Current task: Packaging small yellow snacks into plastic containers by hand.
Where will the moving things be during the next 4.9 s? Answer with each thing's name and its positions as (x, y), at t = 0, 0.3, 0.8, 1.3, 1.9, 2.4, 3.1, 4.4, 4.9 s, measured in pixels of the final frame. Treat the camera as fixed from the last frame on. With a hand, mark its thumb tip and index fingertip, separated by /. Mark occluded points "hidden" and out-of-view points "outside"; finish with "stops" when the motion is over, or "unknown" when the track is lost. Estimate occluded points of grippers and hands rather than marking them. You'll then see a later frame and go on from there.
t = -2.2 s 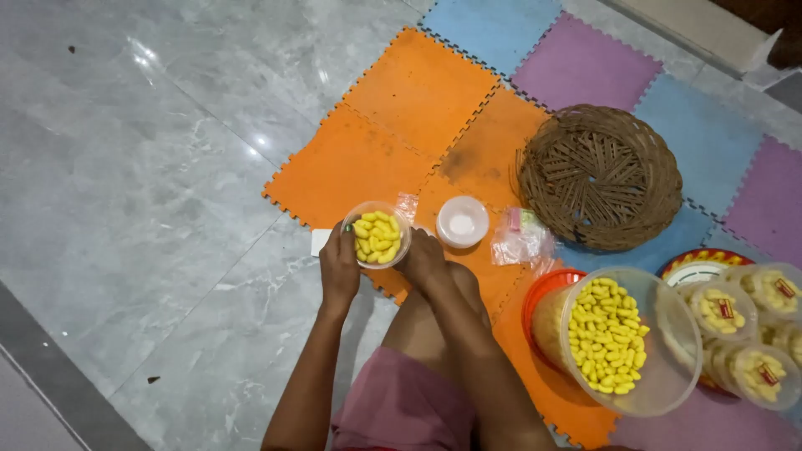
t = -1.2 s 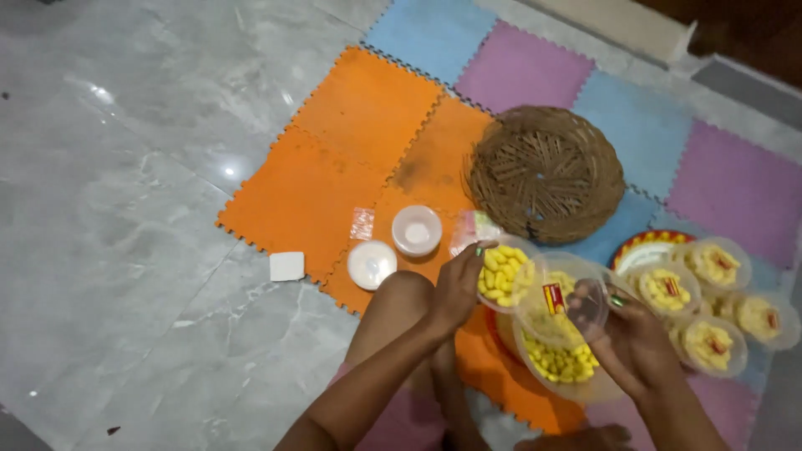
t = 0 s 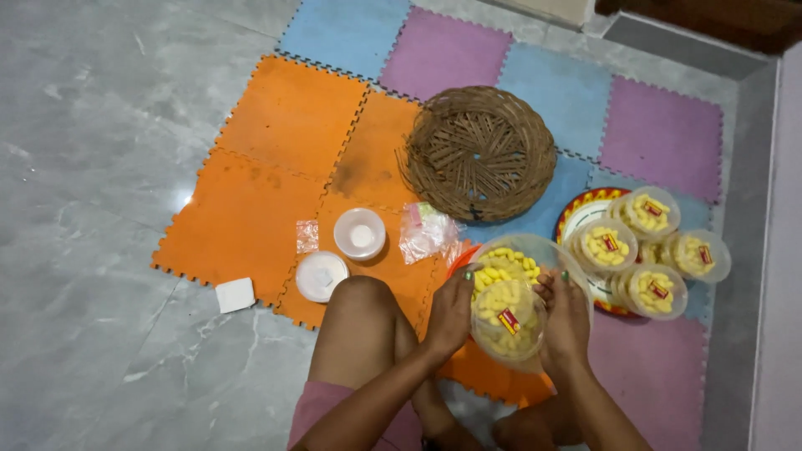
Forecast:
clear round lid with red label: (509, 321) (511, 313) (517, 311) (503, 307) (504, 311) (506, 313) (512, 306) (508, 297) (511, 312)
left hand: (468, 277)/(484, 265) (467, 267)/(485, 263) (507, 304)/(507, 285) (482, 285)/(489, 281) (479, 288)/(493, 288) (494, 298)/(498, 283) (508, 321)/(502, 278) (493, 281)/(493, 274) (484, 286)/(486, 305)
right hand: (561, 270)/(544, 273) (544, 298)/(534, 288) (547, 287)/(530, 290) (535, 287)/(520, 284) (541, 290)/(519, 290) (560, 278)/(519, 284) (550, 272)/(520, 286) (557, 271)/(526, 271) (531, 283)/(511, 290)

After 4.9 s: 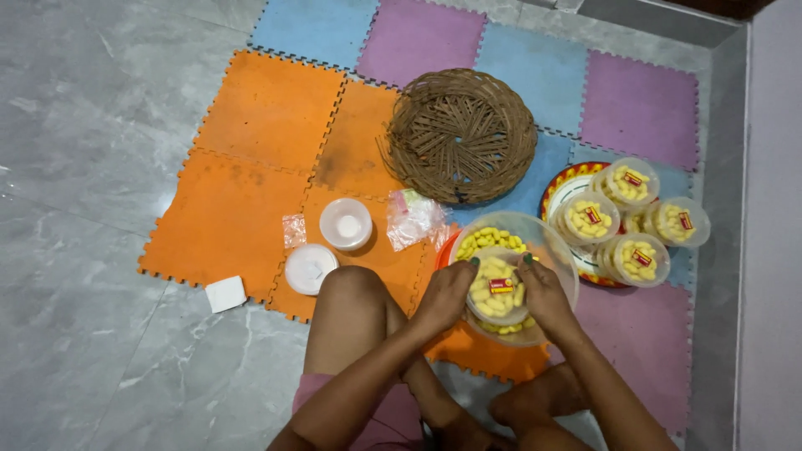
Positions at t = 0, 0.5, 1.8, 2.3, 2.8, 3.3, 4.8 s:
clear plastic tub filled with yellow snacks: (499, 289) (494, 261) (493, 272) (494, 282) (490, 267) (493, 270) (496, 290)
clear round lid with red label: (499, 287) (496, 258) (492, 269) (494, 279) (489, 265) (492, 268) (496, 287)
left hand: (471, 264)/(475, 283) (482, 269)/(470, 238) (466, 253)/(482, 255) (472, 254)/(465, 272) (462, 252)/(472, 244) (467, 254)/(481, 242) (474, 264)/(486, 276)
right hand: (516, 256)/(498, 266) (525, 240)/(514, 242) (527, 252)/(519, 247) (532, 250)/(514, 246) (525, 248)/(505, 247) (524, 262)/(509, 260) (514, 253)/(497, 264)

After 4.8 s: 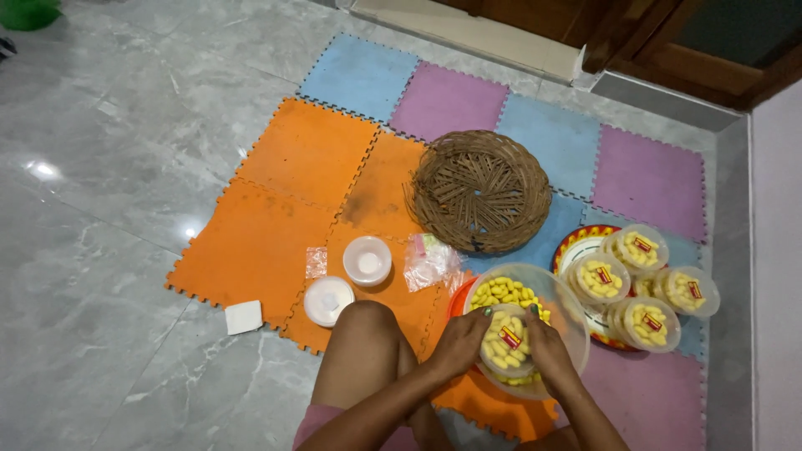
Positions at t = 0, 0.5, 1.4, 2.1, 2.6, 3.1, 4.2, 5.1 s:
clear plastic tub filled with yellow snacks: (509, 341) (509, 340) (508, 340) (509, 342) (511, 341) (516, 331) (503, 303) (439, 194)
clear round lid with red label: (509, 338) (509, 338) (510, 338) (511, 339) (512, 339) (517, 329) (504, 300) (439, 193)
left hand: (489, 313)/(500, 326) (492, 313)/(503, 320) (493, 313)/(498, 330) (495, 313)/(501, 329) (497, 313)/(496, 334) (497, 314)/(508, 309) (491, 311)/(486, 277) (439, 202)/(427, 198)
right hand: (529, 306)/(511, 316) (531, 304)/(515, 320) (532, 304)/(509, 322) (533, 304)/(510, 325) (535, 304)/(512, 324) (546, 302)/(523, 313) (527, 311)/(532, 321) unknown

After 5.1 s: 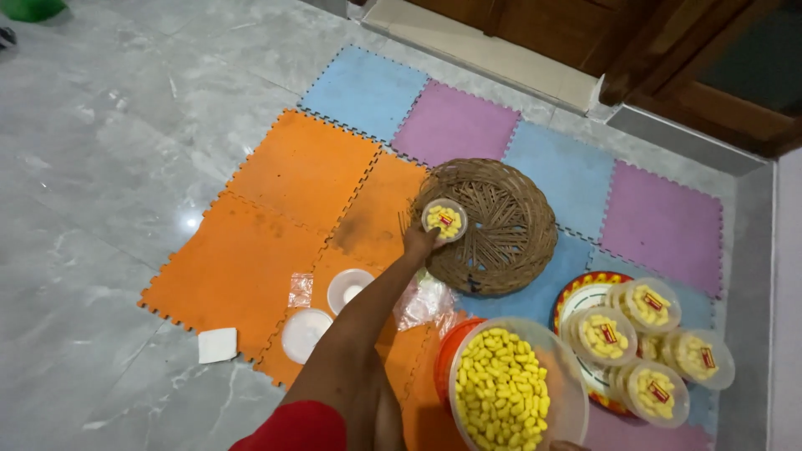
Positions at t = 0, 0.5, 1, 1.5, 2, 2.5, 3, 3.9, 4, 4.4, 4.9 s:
small clear plastic tub: (350, 289) (350, 289) (350, 289) (357, 298) (356, 298) (424, 338) (427, 374) (449, 388) stops
left hand: (442, 230)/(430, 223) (446, 222)/(437, 220) (358, 248)/(357, 237) (347, 279)/(347, 270) (351, 275)/(340, 282) (408, 316)/(407, 314) (409, 368)/(416, 335) (425, 357)/(438, 346) (427, 356)/(439, 346) (426, 360)/(438, 350) (432, 354)/(445, 345)

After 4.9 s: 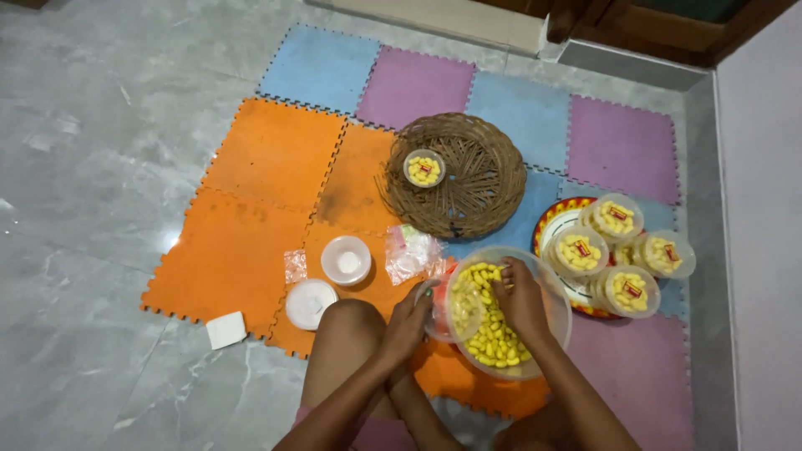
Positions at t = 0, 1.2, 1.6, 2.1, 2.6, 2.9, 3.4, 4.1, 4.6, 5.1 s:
small clear plastic tub: (447, 311) (453, 302) (445, 299) (450, 305) (450, 302) (459, 307) (458, 309) (446, 294) stops
small yellow snack piece: hidden hidden hidden hidden hidden (476, 295) (456, 293) (430, 291) stops
left hand: (428, 290)/(439, 283) (431, 284)/(441, 272) (428, 289)/(433, 273) (431, 290)/(438, 275) (431, 285)/(439, 269) (438, 289)/(451, 273) (443, 288)/(457, 278) (427, 292)/(432, 269) (429, 292)/(433, 274) (421, 287)/(433, 277)
right hand: (498, 281)/(505, 261) (477, 292)/(466, 276) (505, 280)/(499, 269) (486, 288)/(484, 275) (509, 275)/(507, 258) (472, 298)/(461, 283) (458, 304)/(454, 306) (522, 273)/(515, 261) (505, 293)/(499, 279) (506, 289)/(504, 282)

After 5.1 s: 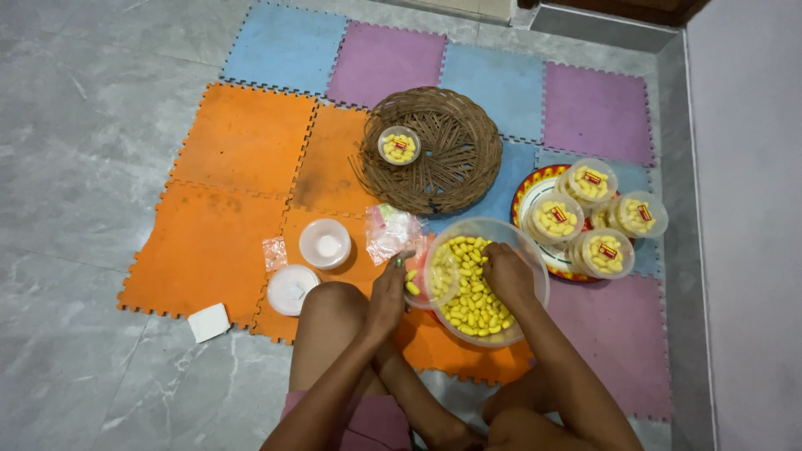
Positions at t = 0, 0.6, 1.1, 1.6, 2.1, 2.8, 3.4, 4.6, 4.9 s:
small clear plastic tub: (426, 276) (431, 281) (436, 280) (439, 280) (440, 279) (443, 279) (430, 275) stops
small yellow snack piece: (412, 288) (416, 292) (421, 290) (424, 288) (428, 289) (429, 290) (415, 287) stops
small yellow snack piece: (411, 274) (414, 275) (418, 274) (422, 272) (430, 280) (433, 281) (419, 278) stops
left hand: (401, 264)/(413, 254) (404, 263)/(418, 257) (409, 262)/(424, 256) (411, 261)/(425, 255) (415, 262)/(430, 256) (417, 263)/(434, 254) (406, 260)/(418, 251) stops
right hand: (488, 261)/(486, 255) (479, 257)/(478, 246) (486, 248)/(480, 231) (446, 276)/(436, 255) (440, 289)/(442, 284) (444, 291)/(448, 289) (509, 253)/(507, 244) (483, 273)/(476, 257) (477, 273)/(479, 257)

